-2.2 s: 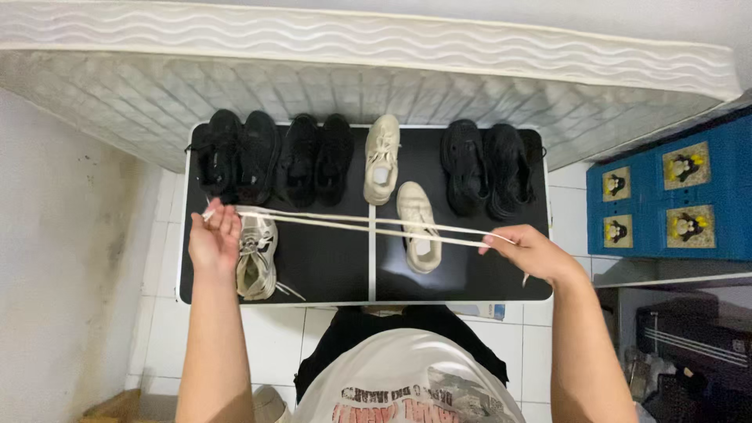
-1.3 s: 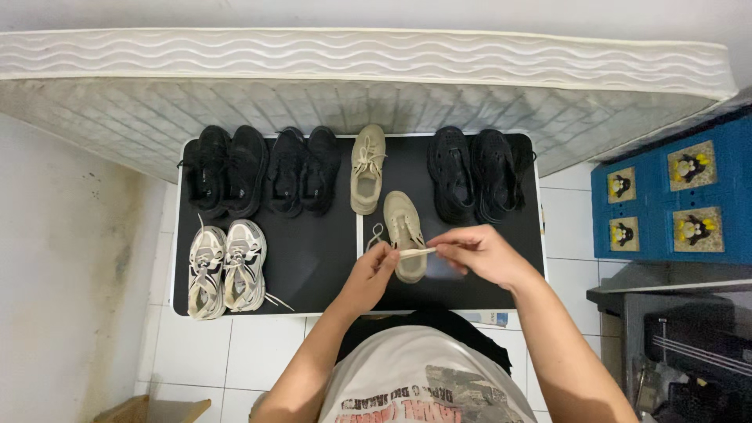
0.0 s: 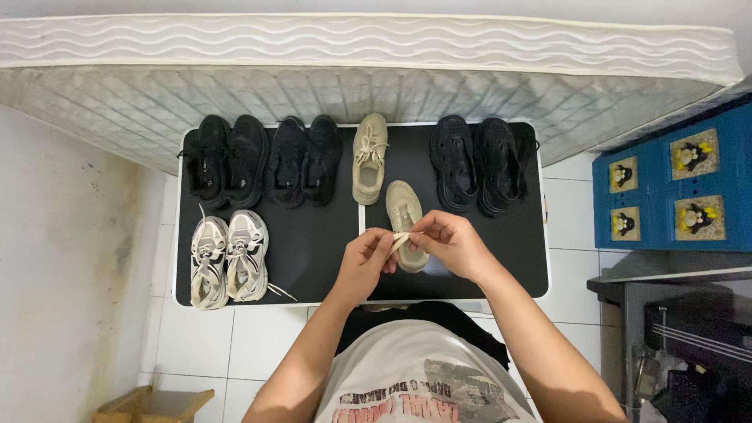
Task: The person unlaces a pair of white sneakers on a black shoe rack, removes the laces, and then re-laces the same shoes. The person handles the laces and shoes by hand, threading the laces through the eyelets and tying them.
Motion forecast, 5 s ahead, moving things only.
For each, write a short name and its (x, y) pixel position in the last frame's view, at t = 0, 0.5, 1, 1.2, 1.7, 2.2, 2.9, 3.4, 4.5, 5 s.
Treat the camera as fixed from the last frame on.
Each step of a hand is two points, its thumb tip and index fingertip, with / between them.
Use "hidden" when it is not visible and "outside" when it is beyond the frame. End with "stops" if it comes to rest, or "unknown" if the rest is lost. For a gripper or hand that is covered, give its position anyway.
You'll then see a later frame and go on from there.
cream shoelace: (399, 241) (427, 207) (410, 225) (404, 233) (391, 240) (411, 242) (502, 224) (452, 199) (454, 223) (443, 211)
cream sneaker without lace: (405, 221) (405, 221) (405, 221) (405, 221) (405, 221) (405, 221) (405, 221) (405, 221) (404, 164) (410, 141)
left hand: (389, 237)/(400, 245) (363, 229)/(359, 247) (417, 230)/(413, 246) (395, 218)/(403, 241) (363, 196)/(374, 225) (360, 203)/(354, 221) (488, 216)/(493, 242) (438, 184)/(445, 202) (399, 199)/(388, 185) (401, 179)/(394, 177)
right hand: (413, 238)/(411, 235) (501, 184)/(502, 183) (414, 249)/(399, 232) (412, 239)/(401, 241) (384, 265)/(381, 275) (459, 247)/(472, 269) (506, 215)/(509, 232) (456, 201)/(447, 216) (456, 221)/(445, 226) (446, 212)/(436, 212)

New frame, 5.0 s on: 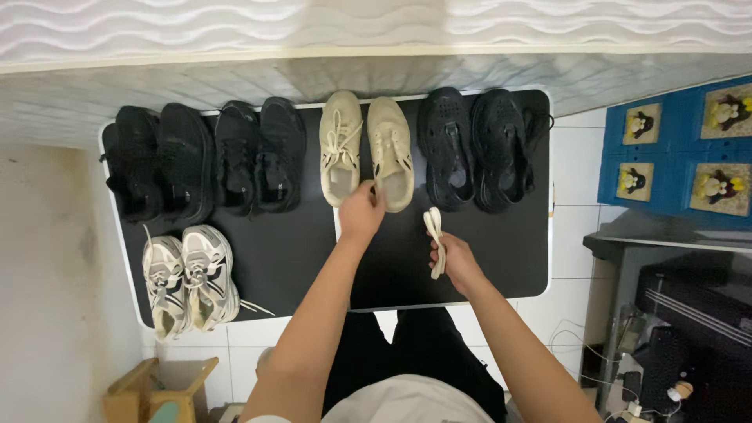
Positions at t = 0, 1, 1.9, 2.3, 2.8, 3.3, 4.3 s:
cream shoelace: (436, 241) (395, 181) (407, 155) stops
cream sneaker without lace: (391, 153) (379, 157) (383, 166) stops
cream sneaker with lace: (341, 148) (339, 162) (331, 201) (426, 229) (401, 262) (400, 281) (369, 279)
left hand: (382, 193)/(373, 186) (358, 216)/(350, 208) (342, 268)/(336, 265) (422, 320)/(399, 284) (407, 310)/(404, 272) (400, 318)/(389, 286) (387, 328)/(361, 293)
right hand: (439, 237)/(426, 233) (390, 195)/(394, 176) (407, 209)/(403, 203) (427, 275)/(455, 220) (474, 316)/(468, 269) (463, 309)/(457, 299) (426, 333)/(429, 318)

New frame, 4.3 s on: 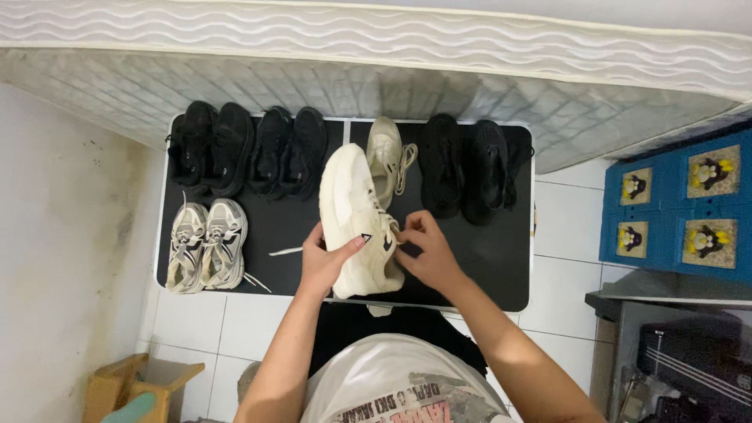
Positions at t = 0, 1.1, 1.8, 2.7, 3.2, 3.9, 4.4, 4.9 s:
cream sneaker with lace: (357, 223) (389, 222) (411, 210) (418, 230) (388, 237) (388, 237) (389, 233) (395, 238)
left hand: (361, 241)/(347, 220) (394, 259)/(357, 210) (409, 245)/(381, 252) (305, 230)/(303, 245) (273, 242)/(273, 258) (342, 251)/(334, 242) (381, 248)/(375, 244) (383, 254)/(377, 252)
right hand: (391, 252)/(395, 240) (414, 243)/(405, 212) (413, 240)/(425, 252) (421, 251)/(430, 261) (409, 256)/(410, 256) (439, 245)/(438, 240) (390, 247)/(391, 241) (401, 247)/(400, 249)

